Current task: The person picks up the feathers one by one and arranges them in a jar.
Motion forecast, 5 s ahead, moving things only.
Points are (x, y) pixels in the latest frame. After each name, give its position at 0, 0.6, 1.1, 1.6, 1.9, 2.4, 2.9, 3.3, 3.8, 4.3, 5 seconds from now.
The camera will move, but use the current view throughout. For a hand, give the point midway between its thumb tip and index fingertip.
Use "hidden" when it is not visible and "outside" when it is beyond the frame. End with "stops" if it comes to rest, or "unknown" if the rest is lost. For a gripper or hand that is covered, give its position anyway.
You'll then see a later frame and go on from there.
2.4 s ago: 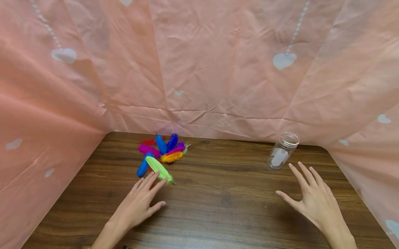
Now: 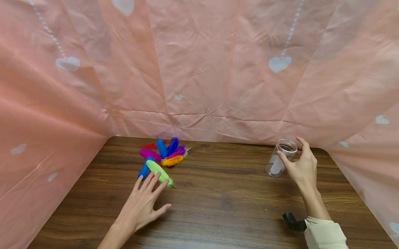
clear plastic jar: (281, 158) (280, 159) (278, 162) (277, 165) (276, 166) (272, 168) (267, 170) (262, 171) (258, 171) (255, 172) (251, 174)
right hand: (292, 145) (291, 144) (292, 146) (290, 148) (289, 150) (282, 152) (277, 153) (272, 154) (267, 156) (263, 157) (259, 159)

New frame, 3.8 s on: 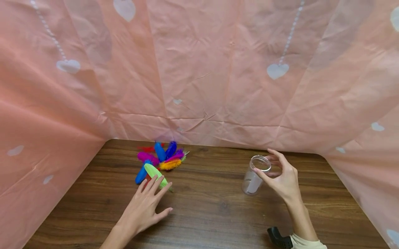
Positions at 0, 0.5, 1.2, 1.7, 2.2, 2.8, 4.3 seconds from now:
clear plastic jar: (256, 176) (253, 177) (249, 179) (248, 181) (245, 182) (240, 183) (233, 188)
right hand: (265, 161) (261, 161) (257, 163) (255, 164) (252, 165) (247, 167) (240, 172)

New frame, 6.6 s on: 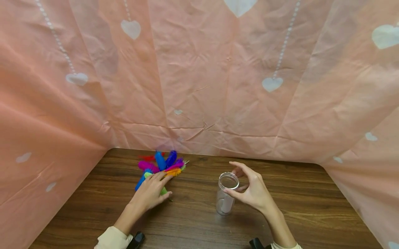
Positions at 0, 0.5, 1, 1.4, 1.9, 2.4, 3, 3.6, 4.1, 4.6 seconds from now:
left hand: (176, 184) (179, 169) (184, 165) (186, 165) (188, 165) (185, 167) (184, 162) (187, 157) (188, 155) (188, 153)

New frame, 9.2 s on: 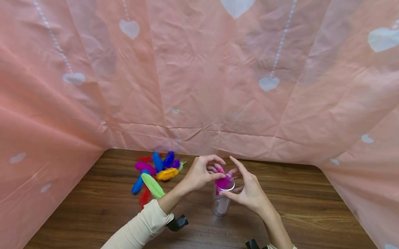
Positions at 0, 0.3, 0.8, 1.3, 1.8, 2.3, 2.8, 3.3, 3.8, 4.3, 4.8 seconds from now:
magenta feather: (223, 181) (223, 185) (222, 188) (219, 200) stops
left hand: (229, 171) (231, 175) (232, 178) (232, 179) (221, 175) (201, 172) (181, 169) (175, 169) (170, 172) (167, 174) (163, 174)

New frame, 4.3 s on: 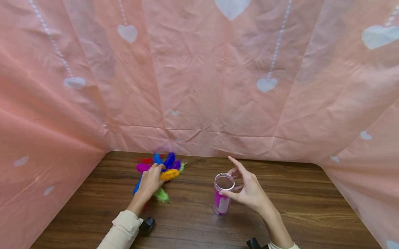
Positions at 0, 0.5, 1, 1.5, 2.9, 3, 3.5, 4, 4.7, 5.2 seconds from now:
orange feather: (170, 175) (169, 175) (170, 174) (168, 172) (165, 170) (164, 169) (163, 168) (171, 167) (182, 169) (190, 169)
left hand: (168, 174) (164, 174) (164, 173) (165, 169) (166, 160) (166, 159) (164, 157) (169, 155) (182, 156) (187, 156)

